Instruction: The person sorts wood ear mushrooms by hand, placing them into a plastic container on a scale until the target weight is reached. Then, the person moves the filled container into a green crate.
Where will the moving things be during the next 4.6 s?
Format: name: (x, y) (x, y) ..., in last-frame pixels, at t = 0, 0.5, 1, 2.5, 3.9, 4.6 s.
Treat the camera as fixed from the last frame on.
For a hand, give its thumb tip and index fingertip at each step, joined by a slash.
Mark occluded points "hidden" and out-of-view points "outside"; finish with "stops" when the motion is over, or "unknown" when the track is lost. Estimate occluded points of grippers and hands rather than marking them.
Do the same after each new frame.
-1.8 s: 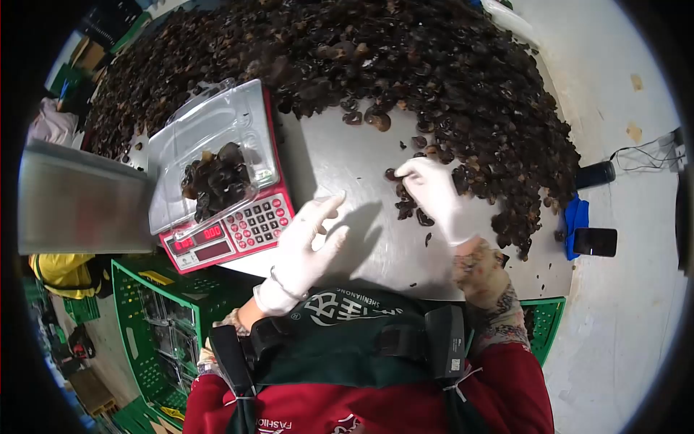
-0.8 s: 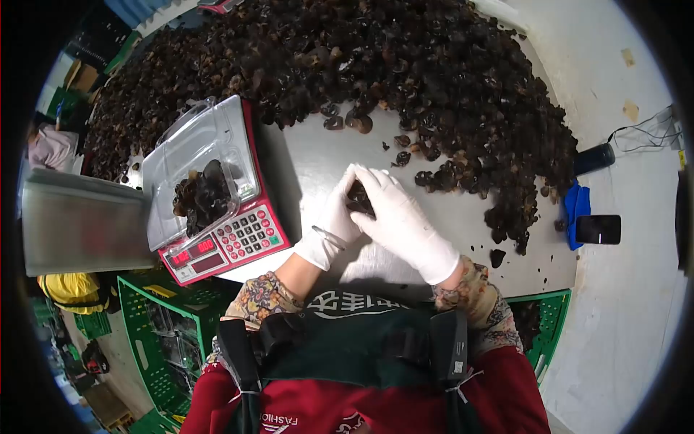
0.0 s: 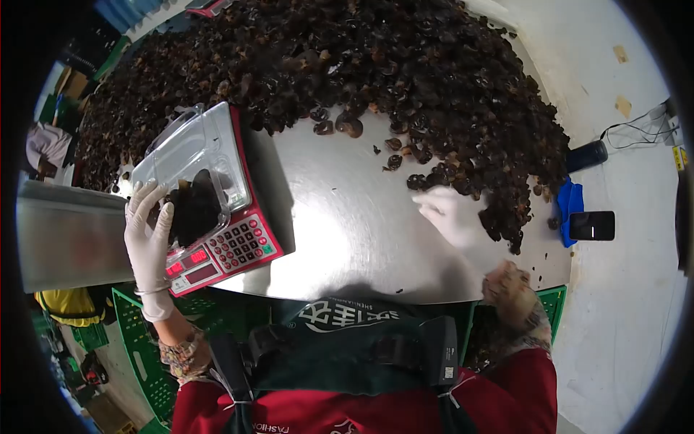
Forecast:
large handful of wood ear mushrooms: hidden hidden hidden hidden (350, 235) (337, 241)
left hand: (169, 208)/(163, 192) (344, 242)/(342, 217) (377, 237)/(368, 202) (447, 316)/(461, 309) (343, 256)/(334, 222) (339, 277)/(325, 229)
right hand: (422, 212)/(418, 204) (384, 162)/(382, 161) (413, 235)/(414, 238) (422, 220)/(433, 188) (363, 264)/(354, 247) (346, 283)/(337, 254)

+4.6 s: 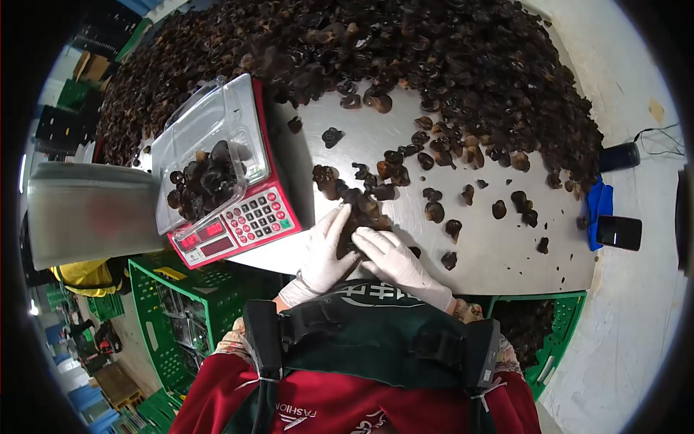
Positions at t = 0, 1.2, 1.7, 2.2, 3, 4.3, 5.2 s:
clear plastic clamshell container: (202, 163) (202, 163) (202, 163) (202, 163) (201, 172) (187, 321) (177, 307)
large handful of wood ear mushrooms: (359, 220) (255, 173) (179, 189) (182, 189) (177, 181) hidden hidden
left hand: (358, 257)/(346, 207) (251, 195)/(227, 146) (184, 206)/(161, 161) (152, 189)/(149, 155) (134, 193)/(142, 170) (188, 349)/(187, 341) unknown
right hand: (365, 264)/(357, 233) (265, 195)/(250, 139) (225, 160)/(216, 144) (326, 213)/(316, 187) (242, 148)/(245, 159) (298, 201)/(294, 183) (329, 146)/(320, 127)

